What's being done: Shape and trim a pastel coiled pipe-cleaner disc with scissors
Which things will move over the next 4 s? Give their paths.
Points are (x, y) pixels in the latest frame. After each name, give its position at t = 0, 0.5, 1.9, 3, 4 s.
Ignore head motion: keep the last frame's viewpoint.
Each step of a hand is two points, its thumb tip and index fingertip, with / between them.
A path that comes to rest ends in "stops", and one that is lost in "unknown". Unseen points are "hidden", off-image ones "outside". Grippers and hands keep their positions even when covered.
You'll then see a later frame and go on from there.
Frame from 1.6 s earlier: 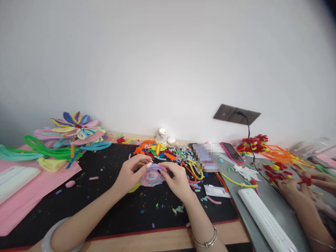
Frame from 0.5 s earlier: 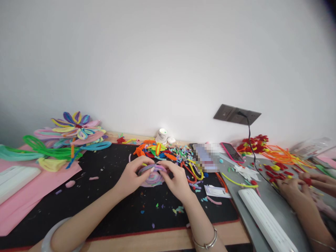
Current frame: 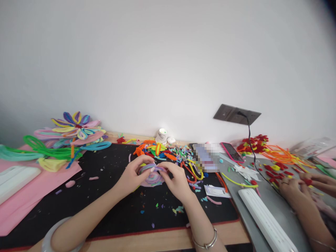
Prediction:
pastel coiled pipe-cleaner disc: (153, 175) (153, 176) (153, 173) (154, 174) (162, 163)
left hand: (150, 169)/(153, 163) (151, 168)/(153, 163) (151, 165)/(153, 158) (151, 165)/(154, 156) (154, 166)/(154, 149)
right hand: (161, 171)/(156, 168) (161, 171)/(156, 168) (161, 170)/(160, 161) (162, 168)/(161, 162) (172, 159)/(174, 153)

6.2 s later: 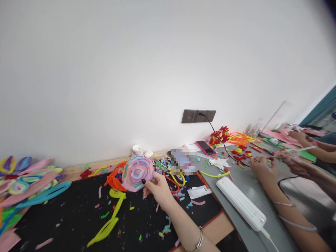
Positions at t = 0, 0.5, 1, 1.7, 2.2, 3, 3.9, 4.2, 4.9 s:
pastel coiled pipe-cleaner disc: (138, 174) (139, 173) (133, 181) (123, 181) (126, 183) (123, 180) stops
scissors with red and yellow handles: (175, 177) (175, 177) (175, 177) (168, 175) (165, 168) (143, 181) (141, 184) stops
right hand: (143, 180)/(143, 181) (143, 180)/(144, 181) (141, 188)/(139, 188) (175, 181)/(173, 177) (159, 176)/(164, 176) (147, 189)/(149, 178) (144, 193)/(147, 186) (143, 195)/(146, 190) (144, 194)/(147, 191)

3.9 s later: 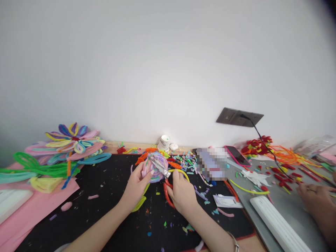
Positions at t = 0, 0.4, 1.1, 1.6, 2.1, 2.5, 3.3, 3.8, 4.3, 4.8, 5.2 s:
pastel coiled pipe-cleaner disc: (155, 167) (156, 168) (155, 167) (156, 165) (157, 169) (158, 170) (159, 171) (160, 169) (158, 171) (156, 169) (154, 176)
scissors with red and yellow handles: (167, 174) (167, 177) (168, 176) (171, 175) (174, 173) (170, 174) (169, 179) (167, 181) (168, 181) (180, 172) (177, 171)
left hand: (154, 169)/(155, 163) (154, 170)/(156, 164) (155, 169)/(155, 161) (153, 168)/(153, 159) (156, 171)/(156, 161) (157, 173)/(158, 161) (158, 176)/(160, 166) (158, 177)/(161, 171) (159, 174)/(161, 163) (153, 167)/(154, 160) (154, 169)/(154, 163)
right hand: (169, 183)/(172, 178) (168, 186)/(171, 182) (169, 185)/(172, 183) (172, 185)/(176, 182) (175, 181)/(179, 179) (169, 183)/(176, 180) (164, 190)/(172, 184) (162, 191)/(170, 186) (165, 189)/(172, 189) (177, 181)/(182, 180) (180, 182)/(180, 174)

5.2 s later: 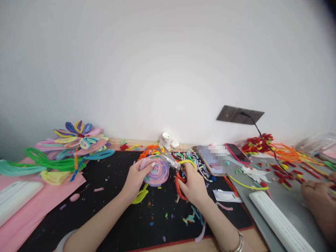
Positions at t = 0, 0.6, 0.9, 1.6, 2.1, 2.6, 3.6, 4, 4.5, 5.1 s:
scissors with red and yellow handles: (177, 167) (174, 169) (173, 170) (174, 169) (174, 171) (173, 171) (173, 172) (173, 173) (174, 172) (175, 167)
right hand: (181, 177)/(181, 170) (175, 177)/(179, 171) (170, 181)/(177, 172) (171, 189)/(179, 172) (173, 186)/(180, 175) (173, 181)/(180, 175) (172, 181)/(179, 176) (174, 181)/(180, 176) (173, 179)/(181, 175) (176, 174)/(183, 173)

